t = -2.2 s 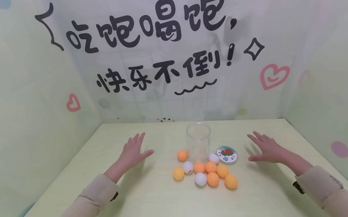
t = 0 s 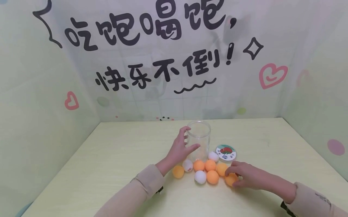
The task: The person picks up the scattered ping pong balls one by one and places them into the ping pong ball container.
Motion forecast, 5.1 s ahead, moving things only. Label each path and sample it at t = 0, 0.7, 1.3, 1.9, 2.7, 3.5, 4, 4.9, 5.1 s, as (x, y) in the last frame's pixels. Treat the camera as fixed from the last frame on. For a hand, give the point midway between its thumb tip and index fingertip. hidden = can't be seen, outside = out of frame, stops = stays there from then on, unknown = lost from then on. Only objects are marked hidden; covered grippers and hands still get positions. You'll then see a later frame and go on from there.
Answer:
yellow-orange ping pong ball: (231, 179) (234, 170) (234, 152) (230, 133) (215, 119) (205, 122) (201, 131) (199, 150) (199, 150)
right hand: (224, 181) (227, 172) (225, 155) (223, 136) (209, 121) (198, 124) (197, 126) (214, 136) (218, 148)

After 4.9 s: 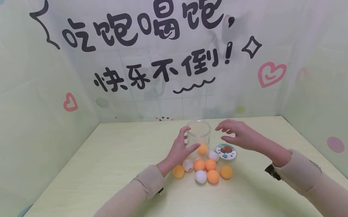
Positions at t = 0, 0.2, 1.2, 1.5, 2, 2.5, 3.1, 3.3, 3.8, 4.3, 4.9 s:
yellow-orange ping pong ball: (226, 172) (226, 172) (226, 173) (227, 172) (226, 172) (227, 162) (226, 150) (226, 144) (222, 133) (214, 124) (205, 124)
right hand: (214, 136) (218, 148) (220, 172) (219, 173) (219, 172) (220, 163) (219, 152) (218, 147) (215, 136) (207, 126) (198, 126)

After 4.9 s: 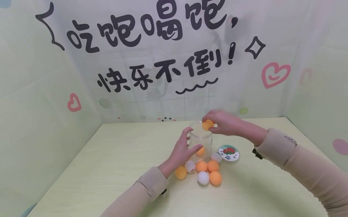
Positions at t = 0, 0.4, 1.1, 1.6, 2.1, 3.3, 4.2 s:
yellow-orange ping pong ball: (208, 125) (204, 135) (205, 153) stops
white ping pong ball: (216, 158) (216, 158) (216, 158) (216, 158) (216, 158) (216, 158) (220, 149)
right hand: (201, 127) (200, 128) (211, 124) (216, 139) (212, 153) (209, 158) (214, 151)

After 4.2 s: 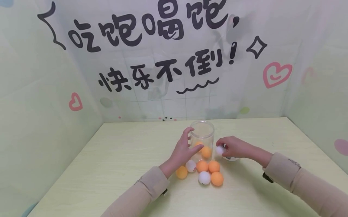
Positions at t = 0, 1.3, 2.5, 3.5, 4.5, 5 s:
white ping pong ball: (221, 149) (225, 129) (209, 125) (205, 145) stops
right hand: (214, 151) (219, 130) (204, 126) (213, 132) (206, 164) (206, 165)

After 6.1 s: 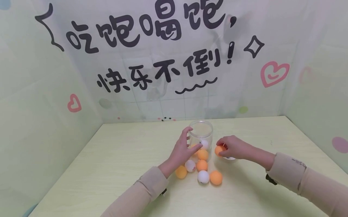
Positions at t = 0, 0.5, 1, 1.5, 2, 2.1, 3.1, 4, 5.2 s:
orange ping pong ball: (221, 150) (221, 142) (221, 132) (216, 123) (208, 124) (207, 124) (196, 148) stops
right hand: (213, 151) (214, 142) (214, 133) (208, 124) (200, 125) (200, 126) (209, 135) (211, 167) (209, 178)

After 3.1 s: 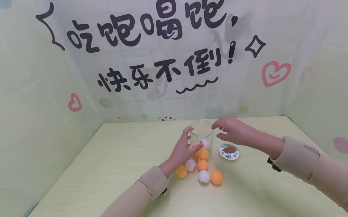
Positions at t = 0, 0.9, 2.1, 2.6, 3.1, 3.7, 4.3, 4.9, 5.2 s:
orange ping pong ball: (217, 178) (217, 178) (218, 177) (219, 171) (221, 158) (219, 134) (211, 119) (208, 117) (206, 143)
right hand: (210, 134) (212, 167) (210, 177) (212, 170) (213, 159) (211, 137) (204, 120) (201, 118) (201, 118)

